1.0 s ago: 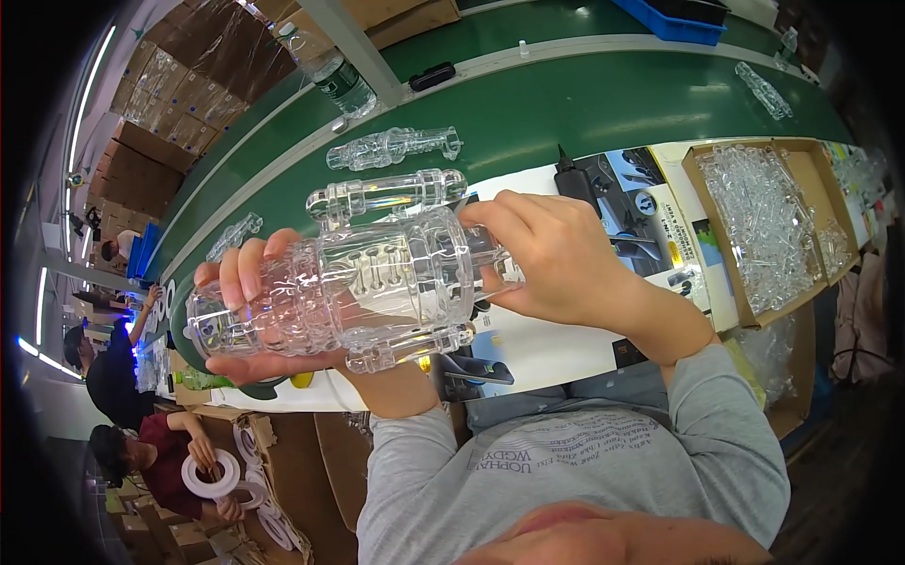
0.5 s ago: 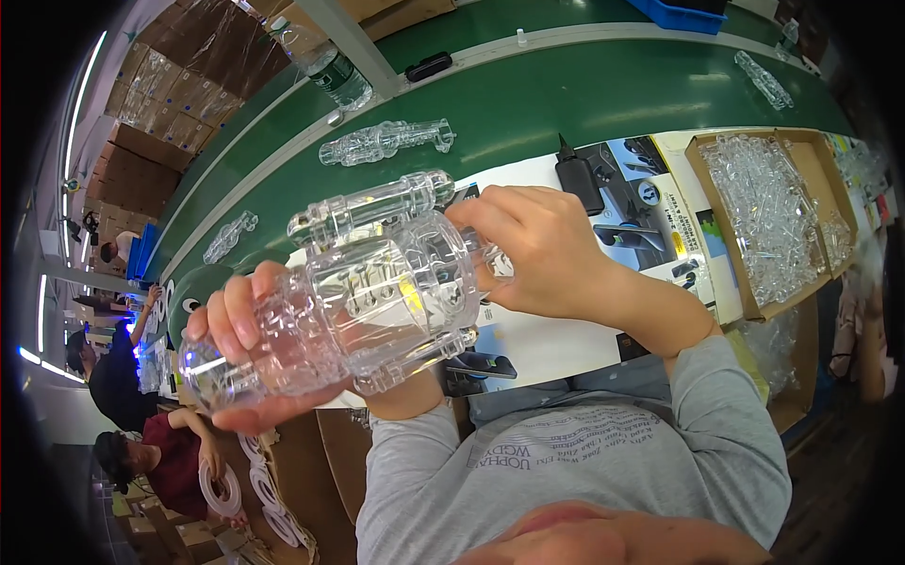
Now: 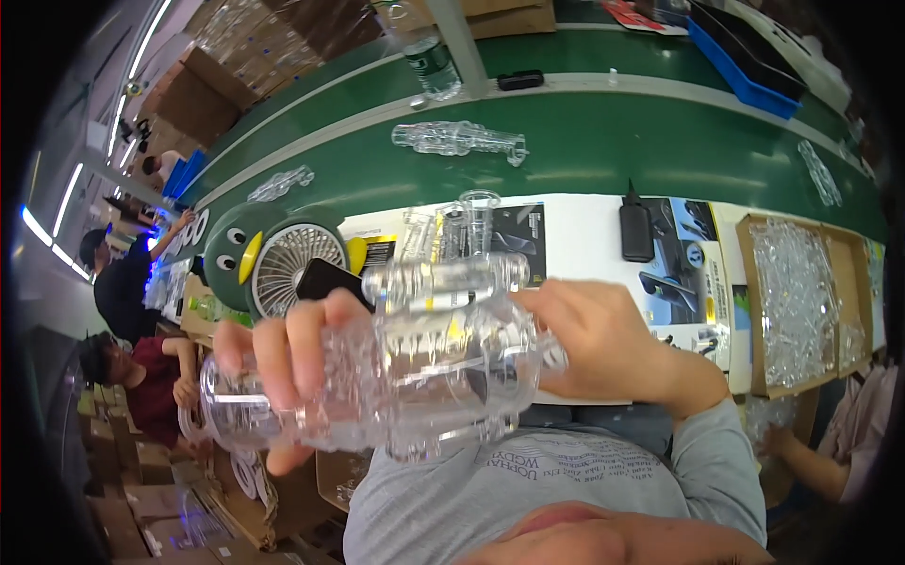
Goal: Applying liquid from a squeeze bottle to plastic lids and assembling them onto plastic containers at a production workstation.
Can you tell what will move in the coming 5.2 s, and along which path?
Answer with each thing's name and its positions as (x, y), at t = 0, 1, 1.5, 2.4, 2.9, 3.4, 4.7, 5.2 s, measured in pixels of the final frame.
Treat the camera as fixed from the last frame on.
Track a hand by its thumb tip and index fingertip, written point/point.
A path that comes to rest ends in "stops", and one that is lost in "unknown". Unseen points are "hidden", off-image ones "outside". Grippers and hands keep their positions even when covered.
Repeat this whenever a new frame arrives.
large clear plastic container assembly with side tubes: (403, 364) (433, 420) (440, 357) (663, 137) (677, 147) stops
clear plastic lid piece with round rim and tubes: (478, 226) (478, 226) (478, 226) (478, 226) (478, 239) (501, 207) (537, 169) (545, 181)
black squeeze bottle: (635, 230) (635, 230) (635, 230) (635, 230) (635, 230) (640, 232) (775, 232) (773, 233)
left hand: (290, 475)/(227, 368) (323, 547)/(256, 496) (325, 502)/(245, 398) (247, 304)/(216, 279) (487, 214)/(463, 199) (505, 205)/(475, 189) (538, 193)/(510, 155) (546, 200)/(519, 164)
right hand: (533, 354)/(525, 304) (549, 381)/(527, 362) (549, 340)/(537, 296) (704, 170)/(697, 140) (709, 146)/(700, 126) (644, 226)/(621, 222) (791, 227)/(776, 168) (782, 224)/(772, 167)

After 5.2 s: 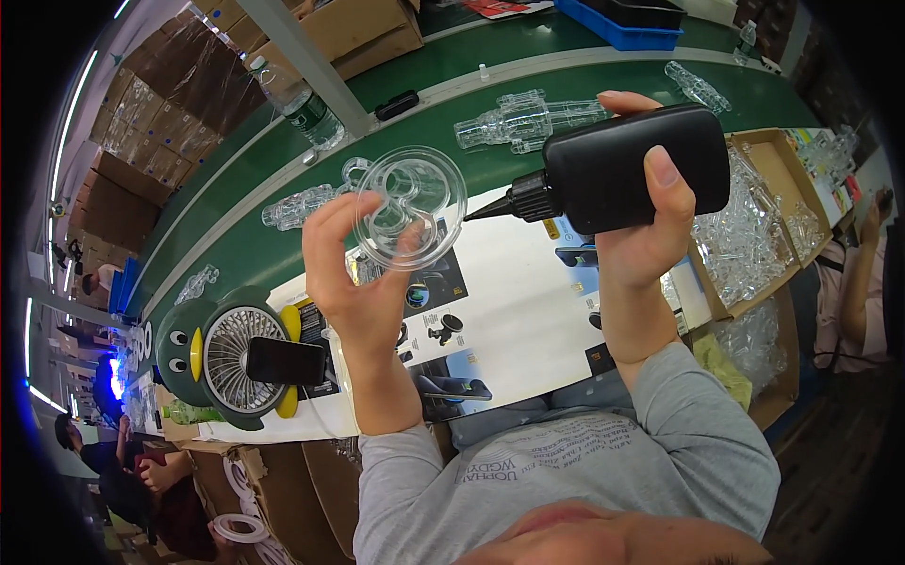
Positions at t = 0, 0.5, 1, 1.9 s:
black squeeze bottle: (622, 171) (627, 166) (632, 164) (639, 159)
left hand: (417, 222)/(374, 200) (415, 225)/(374, 201) (407, 225)/(373, 198) (401, 231)/(377, 194)
right hand: (652, 153)/(626, 100) (659, 149)/(630, 96) (663, 142)/(633, 93) (669, 138)/(645, 91)

